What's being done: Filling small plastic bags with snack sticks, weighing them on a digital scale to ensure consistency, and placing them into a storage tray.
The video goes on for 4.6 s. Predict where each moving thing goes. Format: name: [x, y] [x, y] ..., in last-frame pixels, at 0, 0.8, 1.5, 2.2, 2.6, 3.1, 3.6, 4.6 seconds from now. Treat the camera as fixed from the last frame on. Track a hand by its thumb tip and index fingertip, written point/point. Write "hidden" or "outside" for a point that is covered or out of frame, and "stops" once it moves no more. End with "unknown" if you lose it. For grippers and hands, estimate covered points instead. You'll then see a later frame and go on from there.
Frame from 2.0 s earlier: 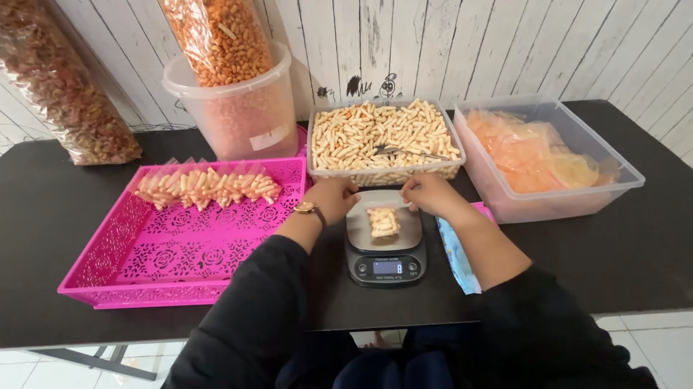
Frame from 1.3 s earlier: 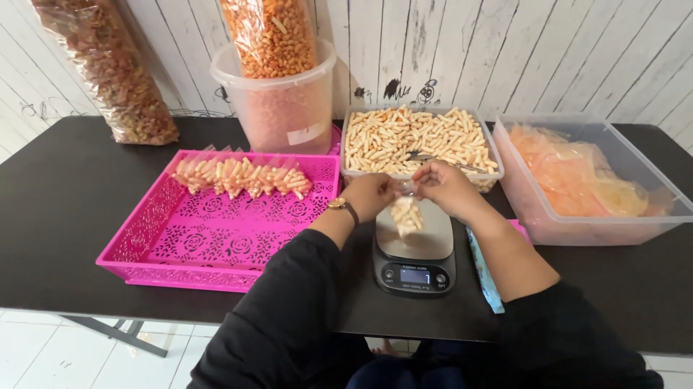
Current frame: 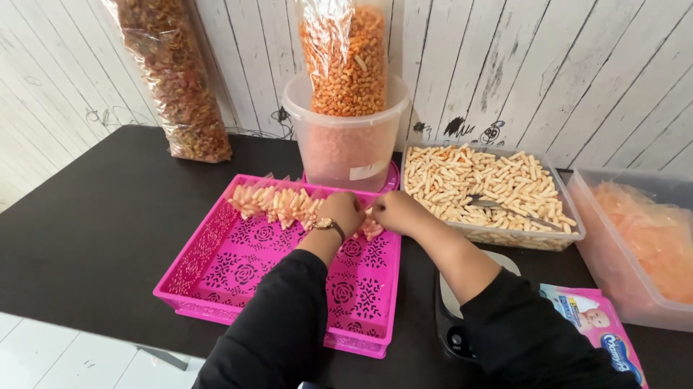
small clear plastic zip bag: hidden hidden hidden [654, 245] [681, 233] [670, 221] [580, 213] [486, 195]
left hand: [362, 213]/[360, 213] [406, 191]/[397, 191] [603, 235]/[590, 228] [644, 245]/[645, 238] outside/[666, 219] [665, 201]/[660, 203] [577, 200]/[571, 195] [485, 215]/[474, 191]
right hand: [375, 214]/[375, 218] [459, 201]/[446, 197] [657, 240]/[661, 231] [656, 246]/[674, 252] [689, 231]/[674, 233] [692, 222]/outside [605, 195]/[606, 184] [500, 196]/[496, 183]

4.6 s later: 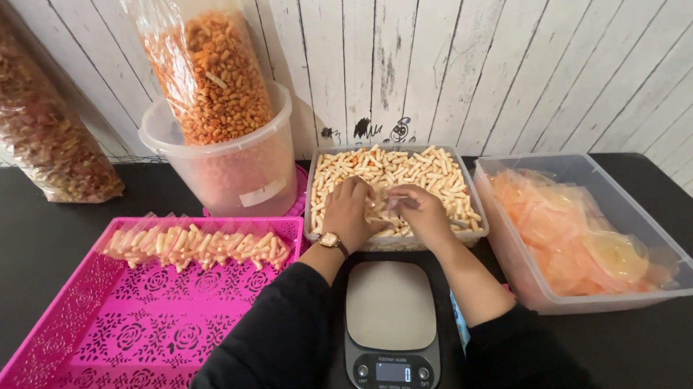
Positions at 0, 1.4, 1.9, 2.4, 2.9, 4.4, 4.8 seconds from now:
small clear plastic zip bag: [382, 205] [377, 204] [380, 214] [374, 207] [370, 206] [365, 201] [362, 197]
metal spoon: [438, 219] [438, 219] [438, 219] [421, 211] [418, 207] [422, 209] [421, 200]
left hand: [385, 226]/[371, 202] [371, 215]/[375, 170] [382, 233]/[388, 198] [381, 229]/[379, 192] [378, 227]/[376, 189] [374, 218]/[366, 182] [374, 210]/[356, 182]
right hand: [395, 205]/[390, 191] [391, 215]/[393, 192] [385, 221]/[384, 202] [445, 220]/[448, 212] [450, 219]/[449, 221] [445, 192]/[432, 201] [462, 183]/[450, 191]

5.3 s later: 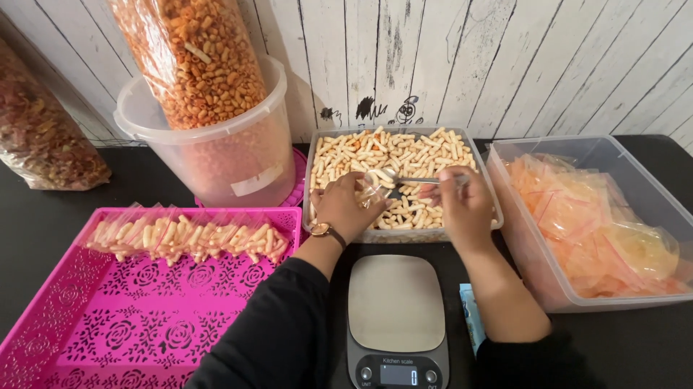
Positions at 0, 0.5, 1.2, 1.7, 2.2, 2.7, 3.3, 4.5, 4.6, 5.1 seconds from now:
small clear plastic zip bag: [367, 191] [345, 175] [359, 183] [362, 185] [361, 183] [358, 182] [370, 194] [379, 194] [376, 192] [367, 184]
metal spoon: [420, 180] [417, 176] [426, 181] [421, 199] [423, 194] [425, 192] [427, 177] [406, 186] [408, 182] [423, 189]
left hand: [388, 206]/[363, 179] [366, 176]/[334, 157] [378, 195]/[350, 163] [382, 198]/[354, 164] [379, 196]/[353, 164] [377, 194]/[349, 162] [387, 202]/[364, 173] [393, 201]/[381, 167] [393, 201]/[379, 167] [379, 190]/[358, 163]
right hand: [442, 171]/[440, 175] [451, 171]/[436, 174] [445, 177]/[439, 181] [437, 186]/[427, 193] [446, 181]/[435, 187] [454, 176]/[444, 181] [447, 165]/[442, 172] [418, 182]/[411, 187] [423, 177]/[417, 179] [443, 177]/[437, 183]

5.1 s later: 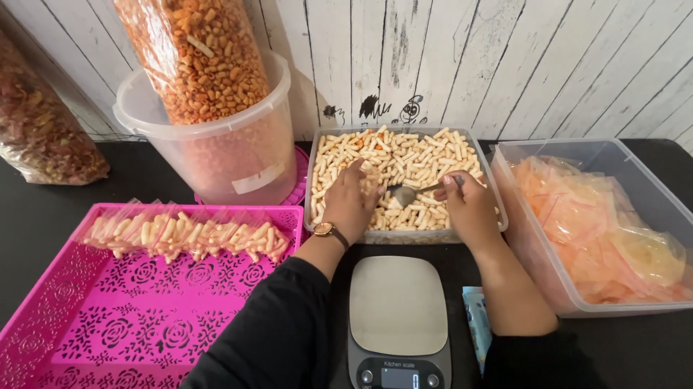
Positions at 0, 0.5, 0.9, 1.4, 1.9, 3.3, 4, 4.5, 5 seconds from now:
small clear plastic zip bag: [370, 184] [371, 184] [370, 181] [369, 182] [369, 185] [383, 193] [385, 195] [358, 174] [367, 183]
metal spoon: [428, 189] [426, 198] [426, 194] [437, 178] [409, 179] [429, 180] [419, 185] [434, 176] [425, 192]
left hand: [382, 189]/[361, 161] [383, 194]/[363, 162] [382, 193]/[361, 162] [382, 197]/[359, 161] [390, 196]/[363, 165] [387, 207]/[375, 168] [388, 209]/[377, 172] [365, 185]/[342, 150] [375, 193]/[350, 154]
right hand: [448, 177]/[442, 184] [443, 186]/[432, 193] [452, 179]/[439, 187] [477, 171]/[467, 176] [420, 188]/[420, 185] [460, 168]/[446, 179] [440, 174]/[430, 184] [470, 168]/[455, 175] [452, 177]/[437, 186]

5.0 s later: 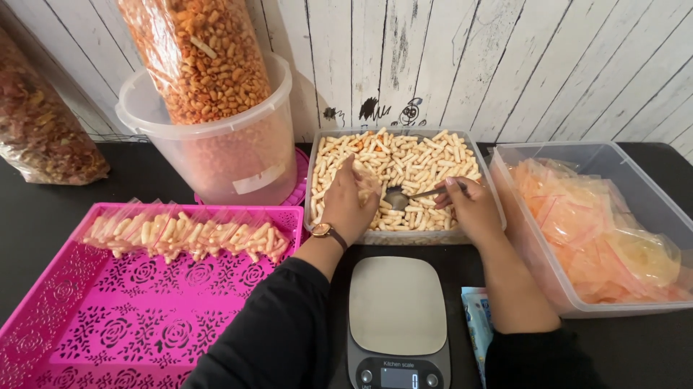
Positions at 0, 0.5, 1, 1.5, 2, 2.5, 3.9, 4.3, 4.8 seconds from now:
metal spoon: [424, 193] [420, 186] [423, 187] [428, 202] [432, 196] [445, 180] [428, 182] [423, 189] [402, 193]
left hand: [375, 195]/[351, 156] [375, 200]/[355, 159] [376, 201]/[357, 159] [377, 203]/[358, 160] [376, 202]/[358, 160] [386, 210]/[371, 169] [389, 201]/[370, 178] [388, 195]/[361, 177] [382, 204]/[361, 173]
right hand: [452, 179]/[437, 187] [440, 184]/[435, 183] [453, 177]/[444, 181] [446, 182]/[435, 195] [461, 177]/[446, 187] [487, 169]/[472, 176] [459, 183]/[449, 184] [450, 189]/[442, 191] [419, 200]/[413, 196]

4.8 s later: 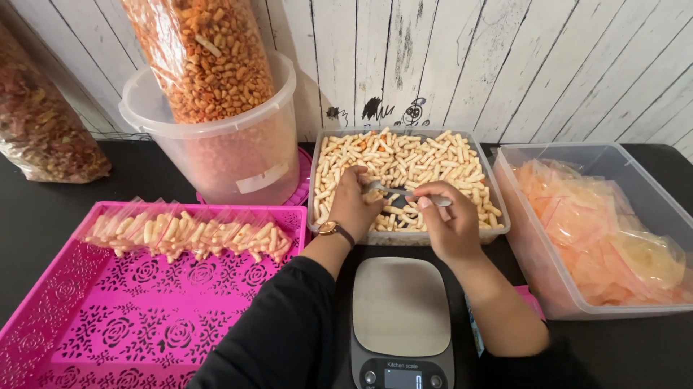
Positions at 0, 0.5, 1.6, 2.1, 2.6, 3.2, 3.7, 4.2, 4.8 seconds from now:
metal spoon: [406, 193] [415, 191] [430, 203] [436, 196] [449, 184] [435, 167] [418, 181] [427, 185] [447, 180]
left hand: [384, 204]/[364, 173] [386, 203]/[364, 172] [381, 194]/[367, 173] [383, 202]/[362, 169] [395, 217]/[380, 183] [391, 198]/[368, 177] [393, 201]/[368, 180] [395, 208]/[380, 178] [394, 210]/[376, 180]
right hand: [423, 200]/[417, 197] [440, 192]/[433, 191] [442, 191]/[433, 198] [465, 179]/[458, 183] [490, 166]/[481, 172] [466, 172]/[460, 172] [441, 187]/[437, 189] [460, 183]/[453, 184] [479, 183]/[473, 182]

